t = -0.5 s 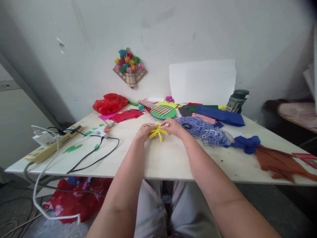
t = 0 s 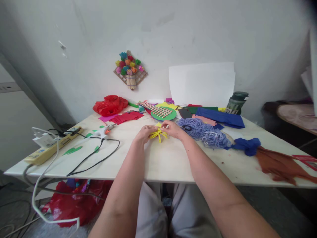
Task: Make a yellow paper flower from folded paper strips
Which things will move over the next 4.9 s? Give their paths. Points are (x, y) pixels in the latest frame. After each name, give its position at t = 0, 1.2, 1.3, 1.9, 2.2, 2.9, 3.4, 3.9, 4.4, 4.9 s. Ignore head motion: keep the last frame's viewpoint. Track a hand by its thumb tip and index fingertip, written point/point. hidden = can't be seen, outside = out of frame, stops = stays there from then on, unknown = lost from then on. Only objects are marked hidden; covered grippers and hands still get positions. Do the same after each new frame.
left hand: (159, 129)/(160, 129) (158, 125)/(160, 128) (158, 126)/(160, 128) (158, 127)/(159, 129) (158, 128)/(159, 128) (157, 127)/(159, 127) (156, 125)/(157, 127) (157, 128)/(158, 128) (157, 127)/(157, 127) (152, 123)/(157, 126)

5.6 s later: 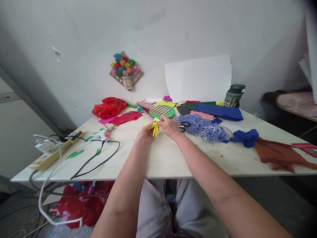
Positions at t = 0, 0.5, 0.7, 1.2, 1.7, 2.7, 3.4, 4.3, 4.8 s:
thin wooden stick: hidden (178, 126) (178, 128) hidden hidden hidden (179, 129) (162, 126) hidden

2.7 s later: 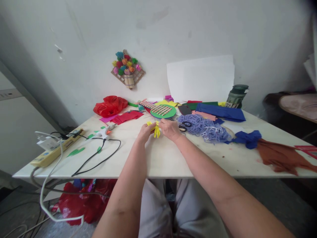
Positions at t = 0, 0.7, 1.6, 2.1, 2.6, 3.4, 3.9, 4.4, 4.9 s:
thin wooden stick: hidden (180, 129) (163, 125) hidden hidden hidden hidden hidden (160, 124)

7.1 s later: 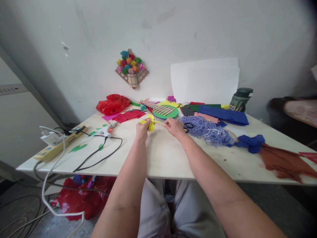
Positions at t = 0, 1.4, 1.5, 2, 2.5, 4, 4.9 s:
yellow paper flower: (150, 122) (155, 121) (156, 121) (159, 123) (160, 123) stops
left hand: (152, 119)/(150, 119) (155, 119)/(155, 119) (156, 119)/(155, 119) (158, 121)/(156, 122) (160, 122)/(156, 120) (161, 126)/(161, 126) (161, 126)/(160, 125)
right hand: (163, 125)/(165, 124) (159, 126)/(162, 130) (161, 126)/(162, 129) (166, 122)/(166, 123) (168, 122)/(167, 123) (166, 121)/(167, 115) (163, 126)/(167, 128)

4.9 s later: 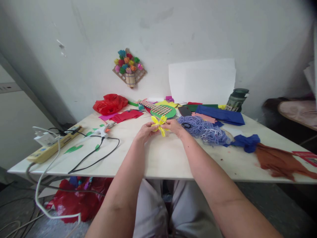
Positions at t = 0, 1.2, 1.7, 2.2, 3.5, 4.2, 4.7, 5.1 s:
yellow paper flower: (159, 124) (160, 124) (159, 124) (160, 123) (160, 127) (157, 129) (158, 131) (160, 133)
right hand: (161, 126)/(165, 128) (162, 125)/(164, 128) (161, 125)/(163, 128) (161, 122)/(163, 126) (165, 121)/(164, 119) (165, 120)/(165, 123) (162, 121)/(164, 123) (162, 123)/(163, 124)

